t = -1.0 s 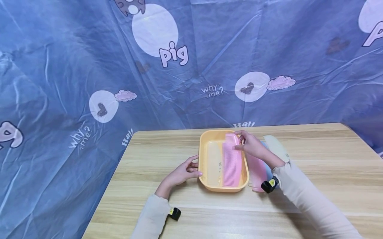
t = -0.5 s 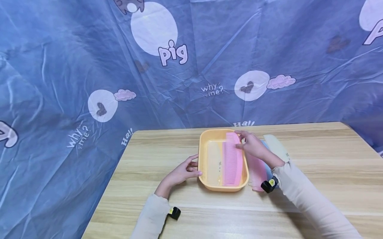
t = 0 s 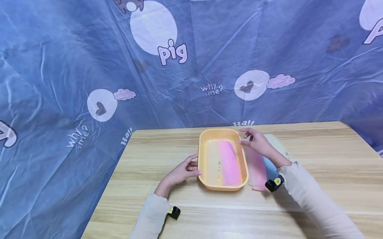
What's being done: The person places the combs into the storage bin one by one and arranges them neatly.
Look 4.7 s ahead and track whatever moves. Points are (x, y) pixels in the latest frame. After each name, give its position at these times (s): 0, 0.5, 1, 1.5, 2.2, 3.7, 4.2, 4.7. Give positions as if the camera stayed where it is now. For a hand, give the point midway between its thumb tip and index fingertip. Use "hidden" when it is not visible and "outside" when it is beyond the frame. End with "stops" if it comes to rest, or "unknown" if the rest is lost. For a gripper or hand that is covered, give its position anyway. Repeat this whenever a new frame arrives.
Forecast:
right hand: (245, 137) (255, 133) (259, 137) (258, 143) (256, 147) (257, 152) (257, 150) (260, 147)

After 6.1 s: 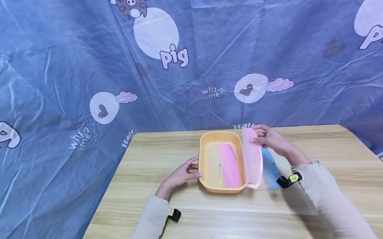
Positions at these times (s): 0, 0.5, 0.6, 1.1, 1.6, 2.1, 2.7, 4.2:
light pink comb: (253, 158) (240, 154) (237, 154) (227, 155) (217, 158) (216, 160) (215, 162) (214, 164)
right hand: (256, 135) (248, 132) (247, 132) (235, 135) (224, 139) (222, 142) (221, 143) (223, 152)

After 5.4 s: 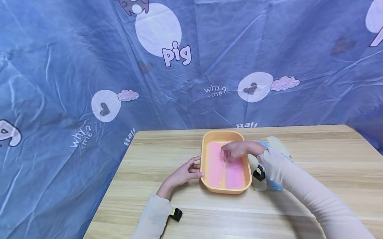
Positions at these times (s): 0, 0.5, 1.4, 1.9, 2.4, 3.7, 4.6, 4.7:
right hand: (233, 162) (230, 161) (234, 166) (234, 167) (234, 166) (259, 138) (278, 137) (279, 138)

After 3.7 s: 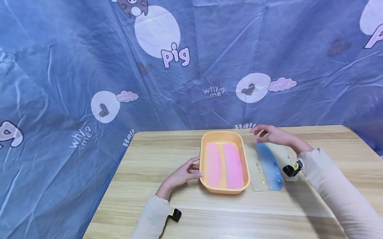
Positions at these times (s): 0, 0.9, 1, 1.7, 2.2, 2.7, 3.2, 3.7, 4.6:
translucent white comb: (283, 158) (283, 158) (283, 158) (286, 156) (285, 154) (285, 155) (287, 155) (291, 149) (275, 140)
right hand: (258, 138) (276, 137) (277, 138) (279, 143) (279, 143) (279, 144) (280, 142) (286, 133) (276, 122)

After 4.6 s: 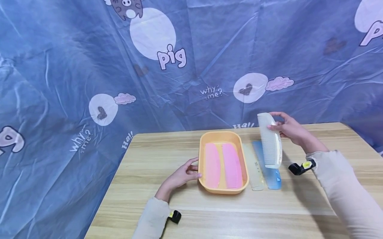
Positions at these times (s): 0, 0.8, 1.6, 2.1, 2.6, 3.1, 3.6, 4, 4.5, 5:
translucent white comb: (271, 140) (241, 146) (235, 158) (234, 160) (235, 160) (234, 162) (231, 166) stops
right hand: (273, 121) (249, 126) (238, 136) (236, 140) (237, 142) (238, 144) (242, 142) (252, 136) (263, 139) (266, 143)

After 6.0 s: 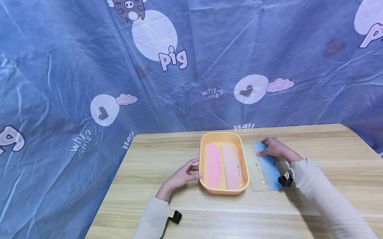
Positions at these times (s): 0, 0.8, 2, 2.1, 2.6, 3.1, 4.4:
blue comb: (268, 166) (268, 166) (271, 163) (271, 161) (267, 153) (261, 151) (225, 147)
right hand: (265, 149) (265, 149) (272, 144) (273, 141) (272, 132) (267, 130) (233, 125)

